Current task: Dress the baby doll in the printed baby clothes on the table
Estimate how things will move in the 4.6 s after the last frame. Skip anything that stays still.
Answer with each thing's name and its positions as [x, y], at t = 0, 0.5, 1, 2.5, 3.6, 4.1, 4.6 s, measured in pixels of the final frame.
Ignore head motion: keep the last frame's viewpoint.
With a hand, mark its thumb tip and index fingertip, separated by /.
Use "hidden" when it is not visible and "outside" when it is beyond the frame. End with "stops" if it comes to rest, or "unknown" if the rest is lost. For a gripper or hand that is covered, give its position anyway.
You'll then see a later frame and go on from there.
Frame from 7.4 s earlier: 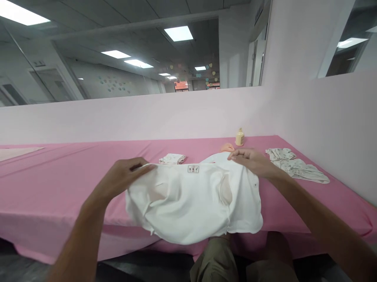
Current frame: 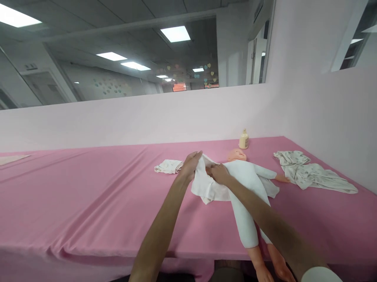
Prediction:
printed white baby shirt: [206, 183] [212, 167] [214, 175] [258, 182] hidden [257, 188] [255, 189]
left hand: [204, 150]/[199, 158] [230, 171]/[227, 173] [219, 190]/[218, 187] [259, 166]/[258, 162] [270, 179]/[268, 171] [278, 171]/[274, 167] [272, 164]/[269, 157]

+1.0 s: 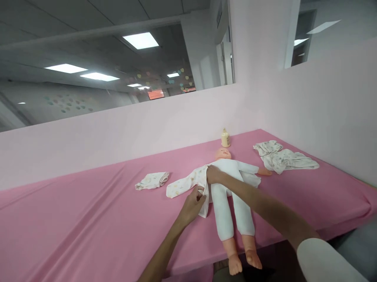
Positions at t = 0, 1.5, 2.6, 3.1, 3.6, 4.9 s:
printed white baby shirt: [199, 180] [242, 177] hidden [243, 183] [241, 184] [246, 179]
baby doll: [229, 177] [226, 178] [222, 183] [225, 181] [226, 180] [224, 186]
left hand: [204, 195]/[204, 192] [240, 162]/[239, 159] [251, 172]/[249, 165] [256, 163]/[253, 161] [250, 158]/[247, 152] [250, 167]/[244, 169]
right hand: [204, 177]/[205, 177] [262, 175]/[264, 176] unknown

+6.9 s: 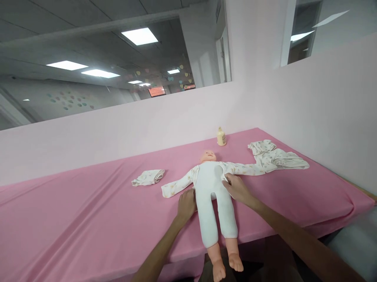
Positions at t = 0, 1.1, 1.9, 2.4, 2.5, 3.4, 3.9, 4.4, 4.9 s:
printed white baby shirt: [193, 177] [205, 185] [207, 185] [208, 187] [208, 188] [208, 188] [207, 186] [210, 174] [211, 169]
left hand: [195, 196]/[194, 200] [202, 167]/[201, 169] [206, 161]/[206, 164] [207, 162]/[207, 165] [207, 162]/[208, 165] [206, 162]/[207, 167] [207, 165]/[206, 168] [203, 175]/[204, 177] [205, 172]/[208, 171]
right hand: [226, 182]/[232, 184] [220, 164]/[218, 167] [211, 158]/[213, 164] [212, 162]/[210, 166] [212, 163]/[209, 167] [211, 165]/[207, 163] [213, 168]/[208, 164] [218, 171]/[216, 174] [215, 169]/[213, 173]

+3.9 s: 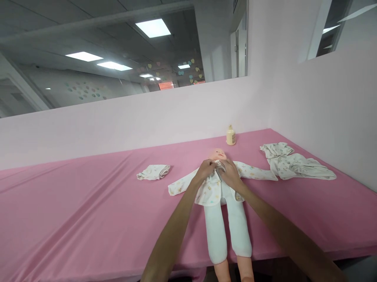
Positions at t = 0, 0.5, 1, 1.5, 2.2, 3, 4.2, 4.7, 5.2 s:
printed white baby shirt: [216, 188] [219, 174] [221, 169] [221, 170] [222, 169] [220, 169] [220, 174] stops
left hand: [216, 165]/[215, 168] [212, 175]/[212, 178] [214, 172]/[217, 172] [216, 172]/[221, 171] [216, 172]/[220, 172] [217, 175]/[221, 177] [217, 191]/[220, 190] [212, 188]/[217, 190] [216, 182]/[219, 187]
right hand: [222, 169]/[217, 163] [228, 173]/[226, 176] [226, 170]/[224, 174] [226, 170]/[224, 174] [226, 170]/[223, 172] [223, 177]/[216, 172] [231, 188]/[224, 185] [232, 184]/[227, 184] [229, 181]/[224, 179]

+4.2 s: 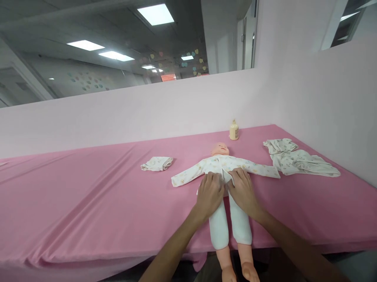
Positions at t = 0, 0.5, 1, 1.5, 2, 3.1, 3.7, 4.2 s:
printed white baby shirt: [223, 167] [224, 166] [224, 166] [223, 168] [224, 169] [219, 168] [222, 168] [223, 175]
left hand: [220, 183]/[222, 182] [215, 180]/[219, 182] [219, 174]/[221, 179] [222, 179]/[225, 177] [223, 181]/[227, 182] [222, 182]/[224, 179] [221, 183]/[222, 177] [205, 198]/[207, 192]
right hand: [233, 181]/[227, 178] [234, 177]/[229, 176] [232, 173]/[226, 172] [228, 179]/[224, 180] [229, 179]/[226, 185] [226, 185]/[222, 182] [228, 189]/[222, 180] [260, 186]/[257, 182]

